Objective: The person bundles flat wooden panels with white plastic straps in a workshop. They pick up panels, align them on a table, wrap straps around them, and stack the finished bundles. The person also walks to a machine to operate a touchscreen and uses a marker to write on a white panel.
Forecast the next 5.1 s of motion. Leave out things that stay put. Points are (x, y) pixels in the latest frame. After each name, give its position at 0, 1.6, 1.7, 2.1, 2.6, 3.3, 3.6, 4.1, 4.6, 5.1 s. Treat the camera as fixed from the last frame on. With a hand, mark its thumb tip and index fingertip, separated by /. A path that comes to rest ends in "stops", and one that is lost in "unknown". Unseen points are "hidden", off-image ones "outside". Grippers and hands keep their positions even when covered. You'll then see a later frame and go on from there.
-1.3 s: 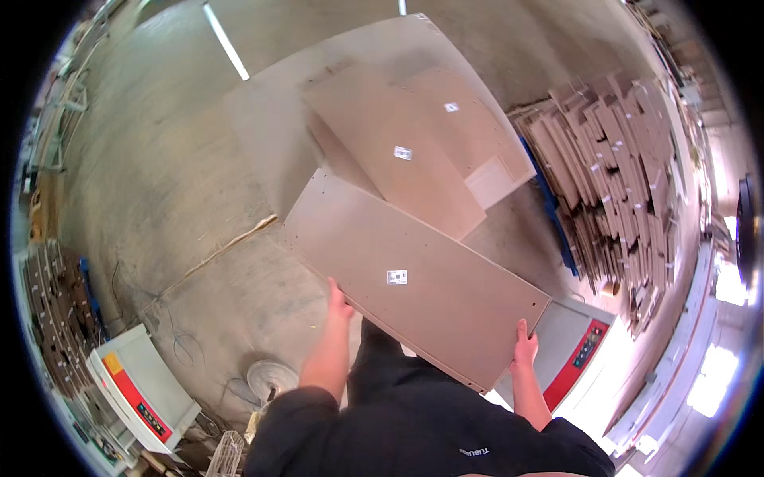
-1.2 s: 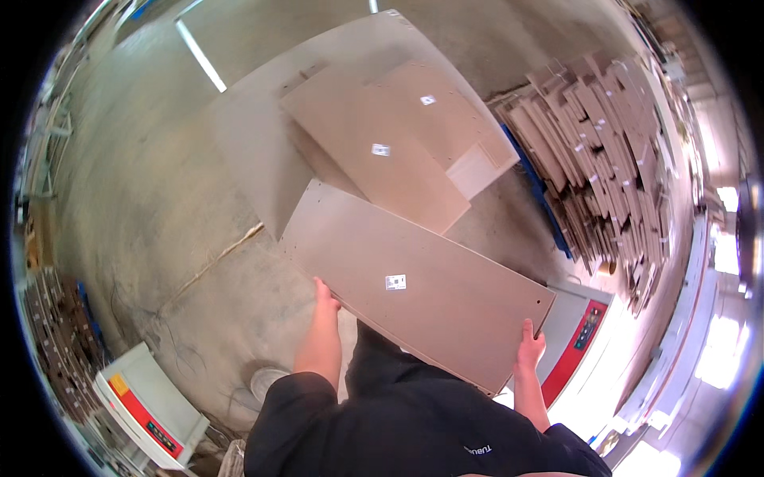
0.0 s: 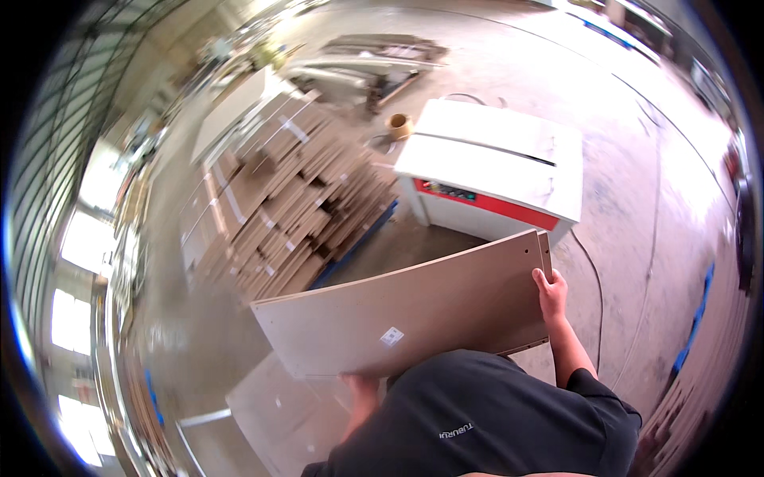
wide brown wooden panel bundle: (406, 312) (498, 218) (498, 218) (502, 230) (510, 192) stops
white plastic strap: hidden hidden hidden (396, 129) (383, 134) (469, 95) (473, 118) (498, 121) (493, 135) (518, 154)
left hand: (338, 371)/(350, 358) (476, 173)/(479, 172) (476, 173)/(480, 171) (460, 162)/(462, 165) (402, 147)/(404, 152) (426, 107)/(436, 105) (403, 96)/(411, 92) (410, 82)/(413, 77) (418, 88)/(420, 85) (441, 120)/(446, 115)
right hand: (536, 270)/(540, 280) (494, 320)/(475, 324) (495, 319)/(476, 323) (495, 321)/(489, 339) (494, 221)/(506, 223) (454, 120)/(454, 115) (519, 165)/(518, 164) (578, 173)/(580, 174) (553, 176)/(554, 180) (532, 221)/(536, 226)

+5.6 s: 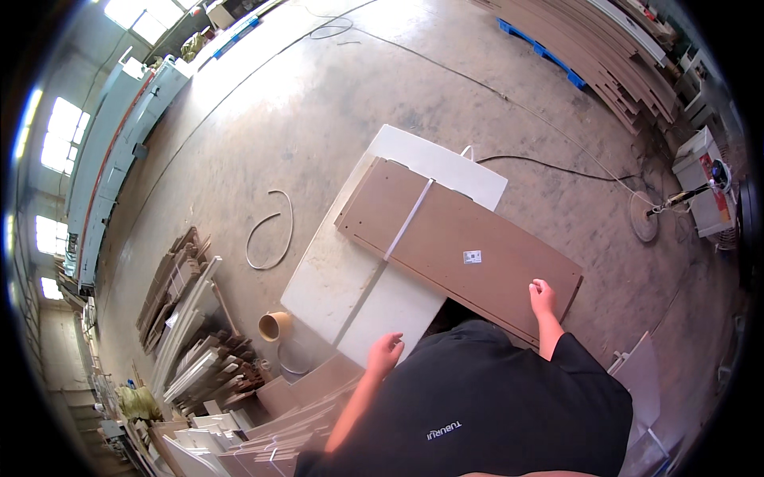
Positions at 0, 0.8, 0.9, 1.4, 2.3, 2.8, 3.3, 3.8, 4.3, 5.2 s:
wide brown wooden panel bundle: (461, 246) (462, 246) (461, 249) (464, 248) (426, 235) (382, 210) stops
white plastic strap: (409, 219) (409, 219) (409, 219) (409, 219) (369, 196) (322, 176) stops
white plastic strap: hidden hidden hidden hidden hidden (323, 362) (344, 336) (312, 306) (374, 230) (393, 219)
left hand: (403, 343)/(401, 334) (415, 363)/(411, 357) (421, 365)/(416, 358) (425, 364)/(421, 361) (406, 364)/(406, 361) (385, 360)/(384, 358) (330, 352)/(334, 352) (315, 325)/(317, 311) (298, 338)/(289, 328) (335, 306)/(314, 300)
right hand: (532, 285)/(535, 281) (542, 314)/(554, 318) (540, 315)/(551, 319) (542, 318)/(548, 320) (508, 301)/(514, 306) (464, 270)/(472, 273) (486, 284)/(492, 272) (366, 282)/(352, 274) (453, 176)/(451, 175) (437, 182)/(437, 178)

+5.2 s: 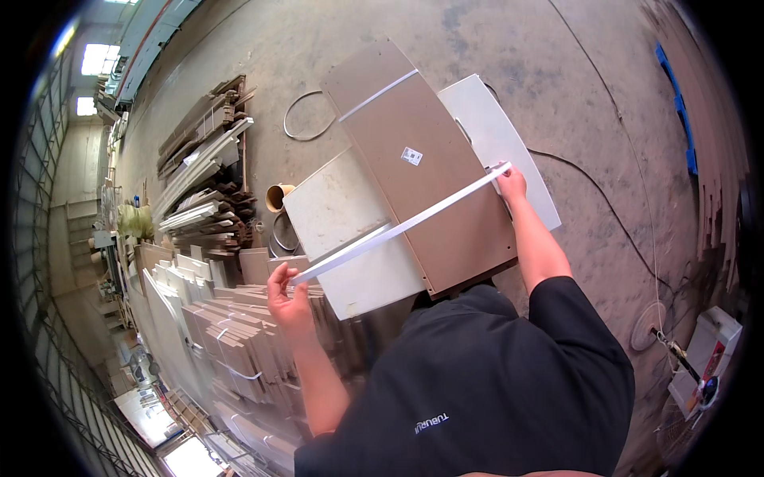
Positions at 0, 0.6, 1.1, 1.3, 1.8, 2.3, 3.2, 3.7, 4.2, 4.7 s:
wide brown wooden panel bundle: (418, 165) (416, 165) (420, 167) (418, 169) (423, 179) (424, 168) (430, 231) (424, 311) (367, 370) (318, 388)
white plastic strap: (378, 94) (378, 94) (378, 94) (378, 94) (378, 94) (378, 94) (393, 149) (373, 226) (270, 331) (263, 379)
white plastic strap: (400, 228) (426, 263) (426, 263) (426, 263) (426, 263) (426, 263) (428, 311) (417, 392) (383, 471) outside
left hand: (302, 281)/(286, 266) (396, 301)/(386, 288) (450, 356)/(445, 347) (468, 353)/(465, 345) (467, 307)/(471, 305) (468, 256)/(473, 254) (444, 354)/(450, 348) (450, 430)/(461, 420) (442, 464)/(432, 456) (420, 466)/(411, 462)
right hand: (493, 170)/(497, 166) (516, 246)/(522, 246) (519, 244)/(528, 239) (522, 247)/(529, 235) (524, 235)/(525, 231) (566, 193)/(567, 190) (461, 160)/(467, 173) (414, 210)/(420, 210) (320, 359)/(326, 355) (274, 399)/(280, 397)

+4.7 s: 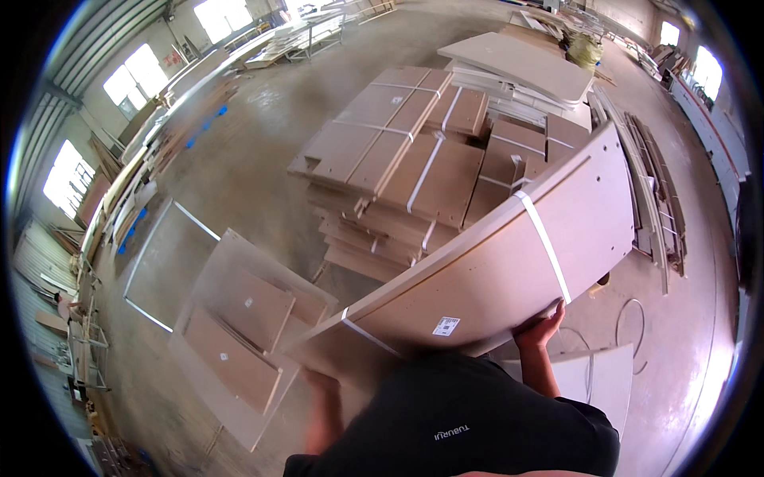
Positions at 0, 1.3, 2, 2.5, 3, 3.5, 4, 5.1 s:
wide brown wooden panel bundle: (477, 280) (377, 130) (379, 123) stops
white plastic strap: (547, 244) (415, 82) (413, 79) (413, 79) (413, 79) (413, 79) hidden hidden
white plastic strap: (370, 336) (369, 138) (372, 120) (372, 120) (372, 120) (372, 120) hidden hidden
left hand: (304, 359)/(313, 345) (310, 203)/(323, 201) (342, 191)/(347, 204) (348, 231)/(354, 239) (351, 333)/(356, 338) (323, 370)/(328, 373) (284, 411)/(290, 413) (258, 394)/(275, 399)
right hand: (565, 299)/(542, 284) (421, 114)/(440, 111) (396, 145)/(416, 143) (411, 214)/(425, 186) (414, 214)/(426, 185) (408, 277)/(414, 260) (367, 382)/(378, 378) (340, 388)/(351, 388)

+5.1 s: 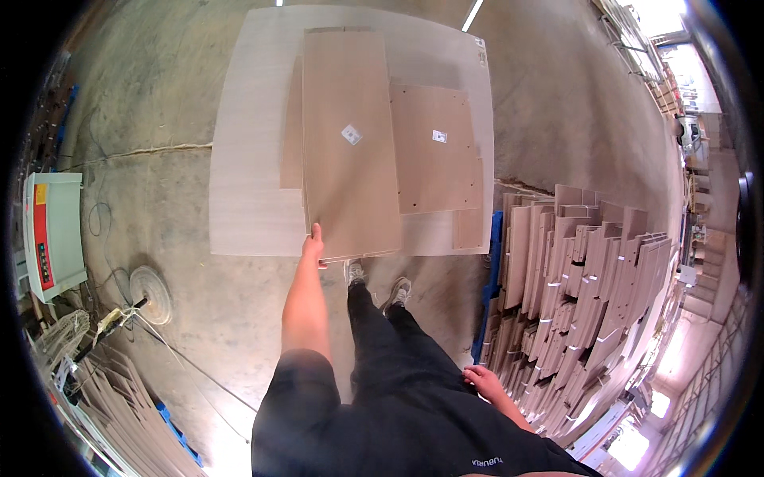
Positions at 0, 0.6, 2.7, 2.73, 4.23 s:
long brown wooden panel stack: (351, 141) (349, 142) outside outside outside
left hand: (314, 223)/(318, 239) (316, 234)/(316, 248) (473, 406)/(462, 404) (473, 414)/(461, 412) (397, 445)/(406, 437)
right hand: (468, 372)/(466, 371) (465, 374)/(463, 372) outside outside (358, 465)/(348, 448)

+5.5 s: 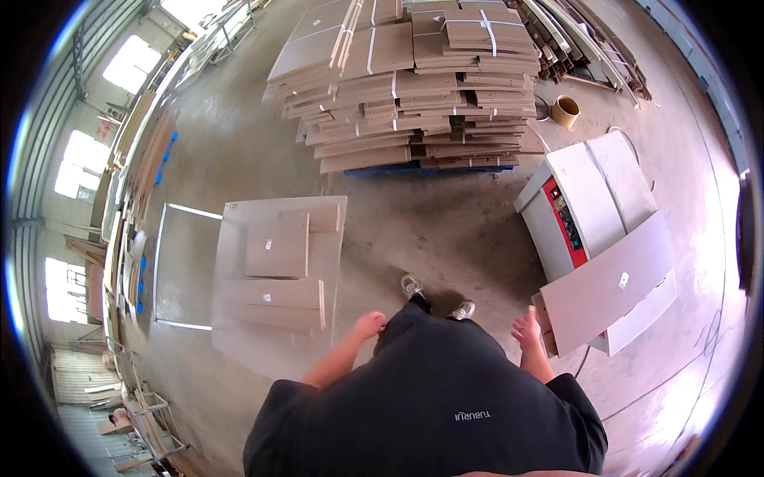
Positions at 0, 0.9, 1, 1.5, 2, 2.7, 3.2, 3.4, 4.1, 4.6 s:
narrow grooved brown panel stack: (270, 301) (270, 301) (270, 301) (270, 301) (268, 301) (261, 300) (302, 289) (334, 281) (530, 263) (600, 279)
left hand: (383, 319)/(385, 322) (353, 324)/(357, 325) (349, 330)/(353, 330) (326, 333)/(333, 337) (316, 322)/(334, 323) (333, 313)/(354, 317) (303, 315)/(319, 310) (318, 296)/(335, 292) (486, 193)/(490, 210) (609, 239)/(601, 242)
right hand: (531, 307)/(522, 315) (477, 338)/(479, 345) (477, 342)/(482, 347) (462, 339)/(473, 334) (449, 330)/(463, 323) (328, 268)/(349, 273) (384, 263)/(400, 264) (433, 283)/(445, 283) (546, 392)/(543, 389) (510, 368)/(500, 364)

